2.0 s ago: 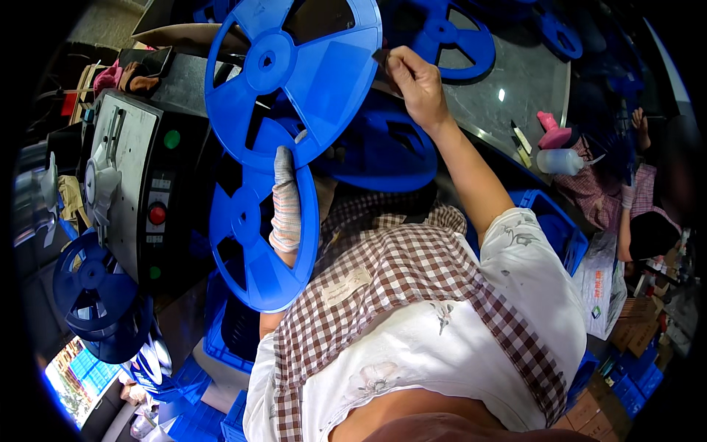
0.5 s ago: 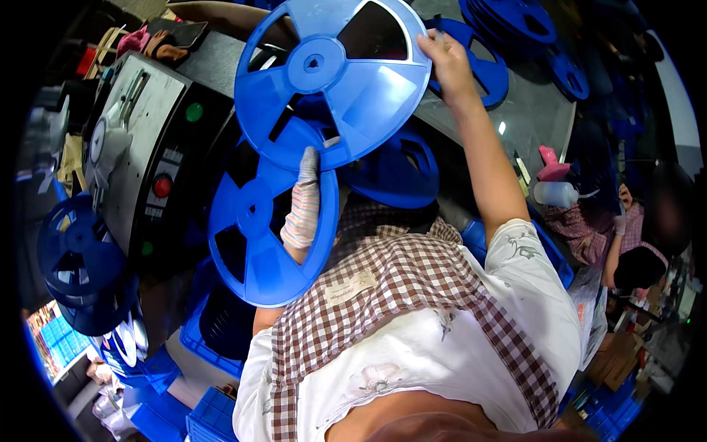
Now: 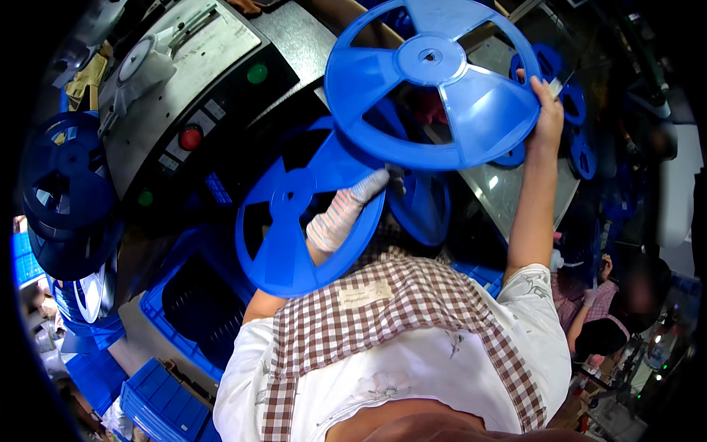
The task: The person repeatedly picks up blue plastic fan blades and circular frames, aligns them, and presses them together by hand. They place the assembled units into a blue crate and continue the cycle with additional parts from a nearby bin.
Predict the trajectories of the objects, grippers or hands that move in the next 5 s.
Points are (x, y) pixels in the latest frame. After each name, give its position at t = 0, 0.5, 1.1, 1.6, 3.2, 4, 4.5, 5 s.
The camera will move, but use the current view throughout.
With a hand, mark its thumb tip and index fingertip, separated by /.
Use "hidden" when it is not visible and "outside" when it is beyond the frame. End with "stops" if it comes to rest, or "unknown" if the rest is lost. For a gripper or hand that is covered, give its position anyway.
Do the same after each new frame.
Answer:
blue plastic reel flange: (432, 77) (459, 12) hidden hidden hidden hidden hidden hidden
blue plastic reel flange with hub: (306, 208) (309, 202) (303, 229) (319, 234) (288, 235) (223, 279) (259, 223) (337, 198)
blue plastic reel flange with hub: (418, 197) (416, 172) (396, 187) (406, 182) (504, 174) (386, 189) (329, 227) (358, 274)
left hand: (381, 175)/(393, 172) (392, 188)/(404, 183) (354, 223)/(370, 198) (355, 230)/(371, 212) (360, 250)/(368, 240) (254, 246)/(241, 226) (242, 265)/(237, 261) (291, 232)/(291, 218)
right hand: (535, 76)/(522, 70) outside (349, 43)/(340, 20) (378, 240)/(383, 198) (617, 184)/(593, 149) (513, 249)/(442, 192) (339, 305)/(319, 288) (384, 276)/(365, 271)

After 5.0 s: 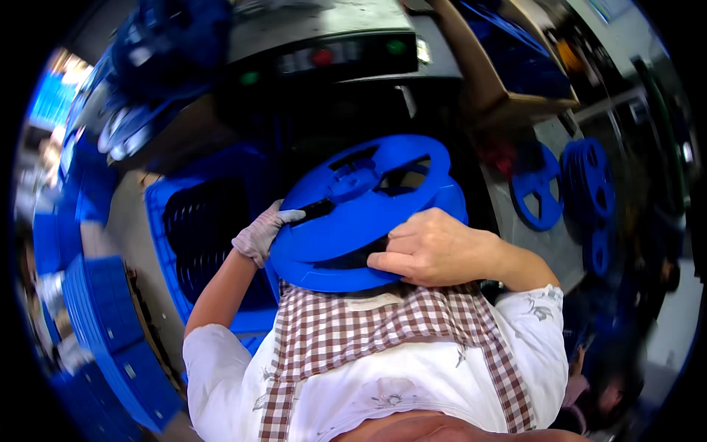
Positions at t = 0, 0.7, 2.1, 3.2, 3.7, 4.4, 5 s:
blue plastic reel flange with hub: (362, 193) (490, 127) (463, 39) stops
blue plastic reel flange with hub: (370, 265) hidden (492, 21) (463, 33) (462, 34) (283, 140) (348, 143)
dark blue plastic reel flange: hidden hidden hidden (233, 131) (198, 166) (228, 170) (275, 148)
left hand: (308, 210)/(309, 200) (425, 60)/(412, 30) (425, 100)/(432, 87) (281, 161)/(263, 127) (233, 185)/(221, 154) (322, 179)/(301, 138) (319, 140)/(290, 97)
right hand: (399, 272)/(383, 260) (561, 222)/(547, 173) (583, 52)/(583, 45) (449, 2)/outside (430, 0)/(447, 7) (318, 156)/(324, 96) (328, 125)/(329, 84)

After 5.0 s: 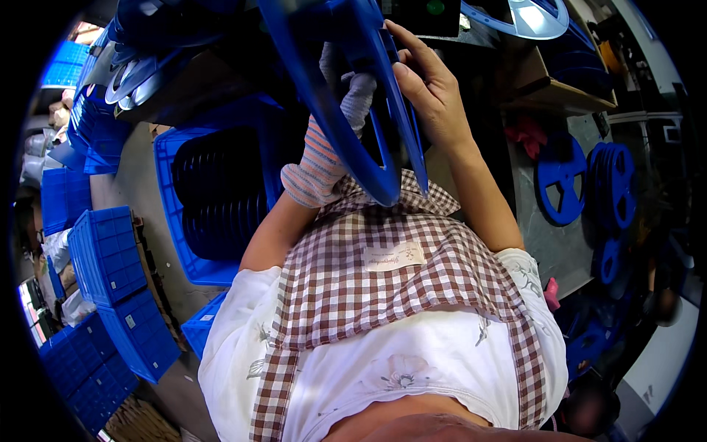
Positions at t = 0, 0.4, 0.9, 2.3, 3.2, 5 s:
blue plastic reel flange with hub: (400, 94) (409, 86) (420, 80) (436, 79) (423, 80) (296, 70)
dark blue plastic reel flange: (329, 88) (338, 86) (347, 89) (355, 88) (349, 87) (278, 94)
left hand: (381, 85)/(348, 39) (376, 98)/(361, 63) (364, 90)/(344, 50) (378, 78)/(341, 30) (372, 87)/(336, 35) (342, 72)/(342, 41)
right hand: (392, 71)/(390, 30) (391, 71)/(388, 32) (387, 73)/(385, 35) (388, 59)/(385, 27) (388, 64)/(386, 28) (378, 82)/(383, 31)

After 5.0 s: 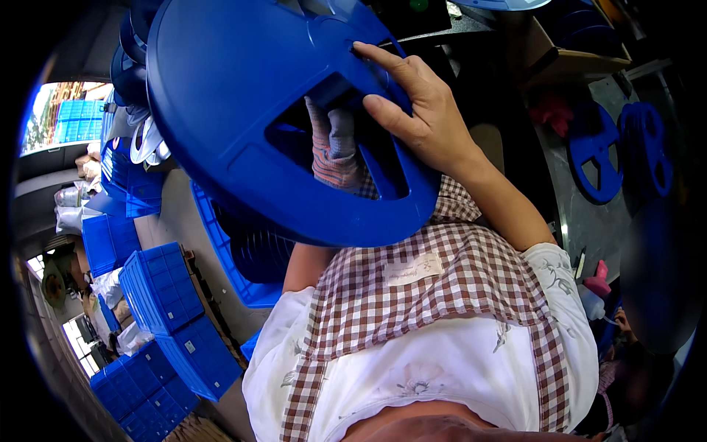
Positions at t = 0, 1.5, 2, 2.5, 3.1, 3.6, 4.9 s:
blue plastic reel flange with hub: (298, 105) (427, 94) (335, 100) (336, 97) (344, 94) (426, 77) outside
dark blue plastic reel flange: (282, 138) (380, 103) (291, 131) (285, 127) (291, 125) (371, 93) outside
left hand: (333, 105)/(330, 69) (370, 106)/(359, 74) (376, 131)/(349, 83) (364, 111)/(349, 87) (363, 113)/(340, 77) (370, 112)/(348, 68) outside
right hand: (367, 108)/(362, 51) (400, 81)/(397, 43) (378, 80)/(379, 33) (379, 78)/(377, 36) (383, 83)/(377, 40) (387, 76)/(378, 38) unknown

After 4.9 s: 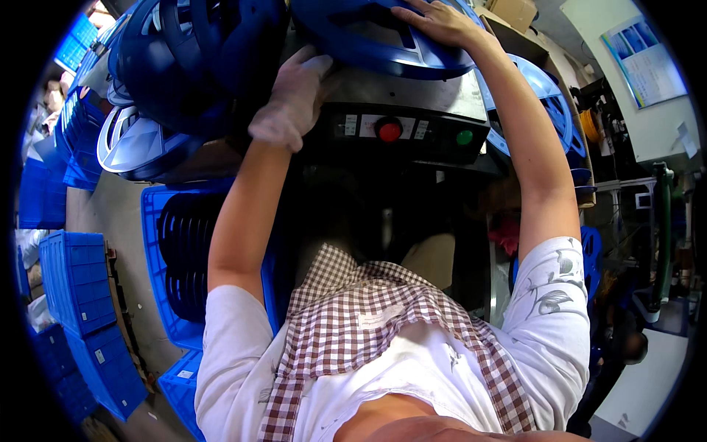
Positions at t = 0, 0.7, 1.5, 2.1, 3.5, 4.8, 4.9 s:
blue plastic reel flange with hub: (384, 22) (388, 21) (410, 12) (419, 4) (123, 265) hidden hidden
dark blue plastic reel flange: (381, 55) (387, 52) (408, 28) (409, 26) (144, 272) hidden hidden
left hand: (325, 74)/(332, 54) (294, 123)/(262, 103) (310, 266)/(308, 254) (304, 274)/(302, 263) (190, 227)/(179, 230) (295, 236)/(298, 226) (303, 224)/(311, 213)
right hand: (398, 12)/outside (467, 136)/(493, 114) (429, 47)/(422, 20) (433, 23)/(408, 11) (99, 264)/(94, 269) (362, 241)/(348, 225) (409, 206)/(400, 189)

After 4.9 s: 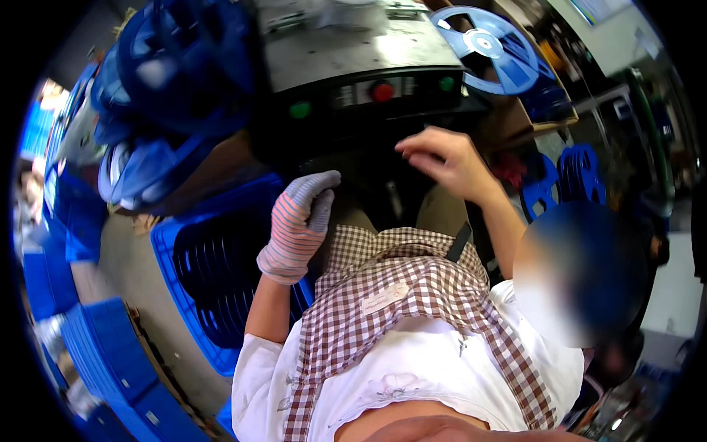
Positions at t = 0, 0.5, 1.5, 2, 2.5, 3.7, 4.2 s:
blue plastic reel flange with hub: (484, 48) (445, 52) (455, 147) (473, 144) (466, 156) (311, 213) (350, 213)
dark blue plastic reel flange: (182, 61) (182, 61) (182, 61) (138, 93) (98, 155) (238, 244) hidden
left hand: (329, 190)/(336, 177) (299, 201)/(306, 188) (400, 189)/(424, 168) (129, 90)/(122, 96) unknown
right hand: (419, 156)/(409, 143) (444, 64)/(453, 44) (494, 148)/(423, 117) (482, 168)/(431, 149) (475, 166)/(413, 162) (351, 206)/(355, 134) (351, 184)/(346, 129)

